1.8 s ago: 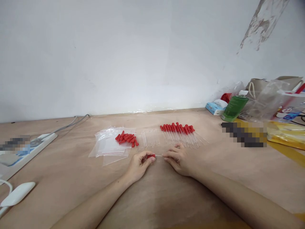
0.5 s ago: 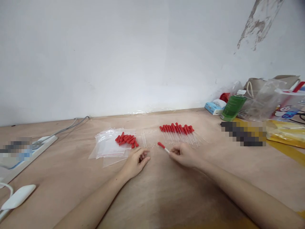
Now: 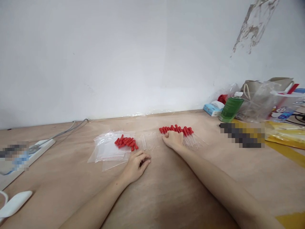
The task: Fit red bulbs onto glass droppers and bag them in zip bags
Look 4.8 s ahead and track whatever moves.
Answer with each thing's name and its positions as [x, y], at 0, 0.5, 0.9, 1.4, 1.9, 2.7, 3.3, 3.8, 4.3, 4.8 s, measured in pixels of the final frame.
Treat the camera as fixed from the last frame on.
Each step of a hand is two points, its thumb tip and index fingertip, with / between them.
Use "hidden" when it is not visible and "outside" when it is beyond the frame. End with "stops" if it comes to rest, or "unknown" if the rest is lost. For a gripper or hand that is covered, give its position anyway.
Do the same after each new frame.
red rubber bulb: hidden hidden hidden [149, 162] [151, 159] [153, 167] [153, 169] [155, 156] [177, 127] hidden
clear glass dropper tube: hidden hidden hidden [167, 139] [161, 160] [162, 164] [161, 168] [163, 162] hidden hidden
left hand: [149, 160]/[152, 160] [138, 147]/[134, 147] [137, 145]/[135, 147] [151, 164]/[152, 160] [153, 161]/[153, 162] [156, 167]/[159, 169] [157, 170]/[158, 171] [149, 165]/[151, 156] [150, 165]/[154, 160] [151, 165]/[154, 162]
right hand: [164, 135]/[167, 140] [160, 138]/[162, 141] [157, 139]/[159, 139] [168, 142]/[168, 144] [170, 163]/[163, 162] [170, 164]/[165, 164] [166, 165]/[167, 174] [169, 163]/[167, 166] [177, 129]/[177, 132] [171, 137]/[172, 138]

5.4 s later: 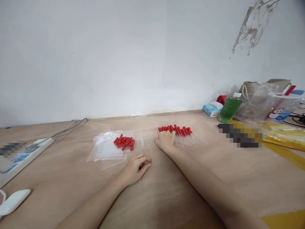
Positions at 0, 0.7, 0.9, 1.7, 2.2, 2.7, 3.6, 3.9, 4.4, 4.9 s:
red rubber bulb: hidden hidden hidden [149, 163] [150, 158] [150, 159] [151, 166] [150, 163] [158, 131] [155, 132]
clear glass dropper tube: hidden [161, 146] [161, 153] [165, 151] [161, 156] [160, 159] [159, 163] [156, 162] [162, 137] hidden
left hand: [150, 164]/[152, 164] [135, 145]/[135, 145] [133, 142]/[132, 143] [147, 164]/[153, 158] [151, 159]/[153, 158] [153, 160]/[155, 161] [155, 166]/[157, 166] [152, 163]/[154, 163] [148, 161]/[142, 166] [148, 161]/[140, 167]
right hand: [158, 137]/[160, 138] [163, 145]/[164, 147] [166, 153]/[167, 156] [170, 153]/[167, 153] [166, 158]/[164, 158] [164, 162]/[162, 163] [162, 162]/[162, 166] [161, 164]/[160, 167] [163, 137]/[165, 142] [159, 135]/[161, 139]

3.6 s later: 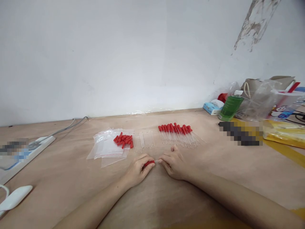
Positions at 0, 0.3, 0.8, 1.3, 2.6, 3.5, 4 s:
red rubber bulb: [150, 163] [149, 160] [157, 129] [154, 130] stops
clear glass dropper tube: [158, 161] [156, 160] [162, 135] hidden [157, 139] stops
left hand: [154, 163]/[156, 164] [151, 161]/[153, 160] [147, 158]/[142, 164] [147, 159]/[140, 165] [127, 142]/[126, 143] [127, 143]/[129, 141] [145, 153]/[144, 152]
right hand: [161, 159]/[162, 163] [160, 161]/[159, 165] [163, 135]/[165, 140] [158, 133]/[161, 137] [167, 147]/[164, 145] [167, 148]/[164, 147] [167, 150]/[165, 150]

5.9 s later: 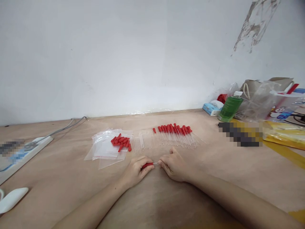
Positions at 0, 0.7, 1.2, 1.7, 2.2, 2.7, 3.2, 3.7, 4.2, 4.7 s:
red rubber bulb: [148, 165] [164, 126] hidden hidden hidden hidden hidden hidden hidden hidden
clear glass dropper tube: [157, 163] [167, 133] hidden hidden hidden hidden hidden hidden hidden hidden
red rubber bulb: hidden hidden hidden hidden hidden hidden [149, 155] [149, 156] [150, 161] [153, 164]
clear glass dropper tube: hidden hidden hidden hidden [167, 145] [166, 145] [164, 150] [159, 155] [159, 160] [160, 162]
left hand: [153, 165]/[154, 166] [148, 160]/[150, 160] [148, 160]/[150, 160] [143, 155]/[144, 156] [131, 148]/[130, 148] [129, 150]/[130, 147] [146, 156]/[150, 154] [151, 159]/[151, 157] [152, 163]/[155, 164] [154, 165]/[158, 167]
right hand: [161, 162]/[163, 169] [168, 132]/[171, 137] [157, 134]/[159, 137] [156, 135]/[157, 136] [169, 148]/[168, 146] [170, 149]/[165, 145] [167, 153]/[165, 153] [166, 158]/[164, 158] [166, 162]/[162, 163] [168, 160]/[161, 161]

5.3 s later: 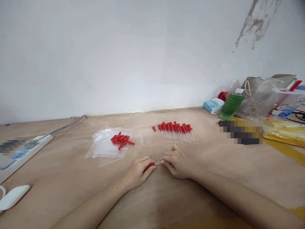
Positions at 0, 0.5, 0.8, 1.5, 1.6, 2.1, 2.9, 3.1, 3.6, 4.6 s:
red rubber bulb: [151, 165] [158, 143] [158, 124] hidden hidden hidden hidden hidden hidden hidden
clear glass dropper tube: [158, 163] [165, 150] [162, 131] hidden hidden hidden hidden hidden hidden hidden
red rubber bulb: [131, 143] [131, 143] [131, 143] [131, 143] [131, 143] [132, 142] [149, 156] [148, 156] [150, 161] [149, 163]
clear glass dropper tube: hidden hidden hidden hidden hidden hidden [161, 150] [158, 155] [158, 159] [157, 162]
left hand: [155, 166]/[157, 168] [148, 158]/[147, 150] [149, 159]/[150, 160] [149, 159]/[150, 160] [150, 159]/[150, 160] [127, 143]/[133, 142] [152, 158]/[153, 156] [152, 158]/[153, 157] [153, 161]/[155, 163] [154, 163]/[156, 166]
right hand: [163, 162]/[164, 166] [169, 151]/[170, 157] [162, 131]/[165, 137] [154, 132]/[159, 136] [151, 134]/[156, 137] [149, 137]/[152, 139] [167, 154]/[163, 152] [165, 157]/[160, 156] [165, 157]/[159, 158] [161, 160]/[162, 167]

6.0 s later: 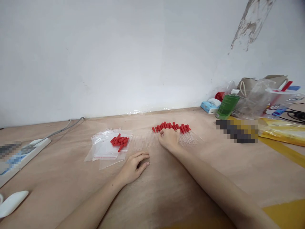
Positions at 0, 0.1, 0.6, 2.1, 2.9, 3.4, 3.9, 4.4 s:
red rubber bulb: hidden hidden hidden [149, 157] [149, 159] [149, 166] [149, 165] [159, 126]
clear glass dropper tube: hidden hidden hidden [158, 157] [157, 161] [158, 164] [157, 164] [164, 133]
left hand: [148, 162]/[152, 158] [148, 162]/[152, 158] [122, 147]/[121, 147] [150, 158]/[149, 154] [152, 161]/[153, 162] [154, 167]/[155, 168] [153, 166]/[155, 166] [147, 160]/[149, 160]
right hand: [160, 133]/[161, 135] [157, 134]/[158, 137] [154, 137]/[155, 137] [161, 161]/[160, 162] [161, 163]/[160, 166] [162, 163]/[159, 166] [161, 164]/[159, 168] [164, 137]/[164, 141]

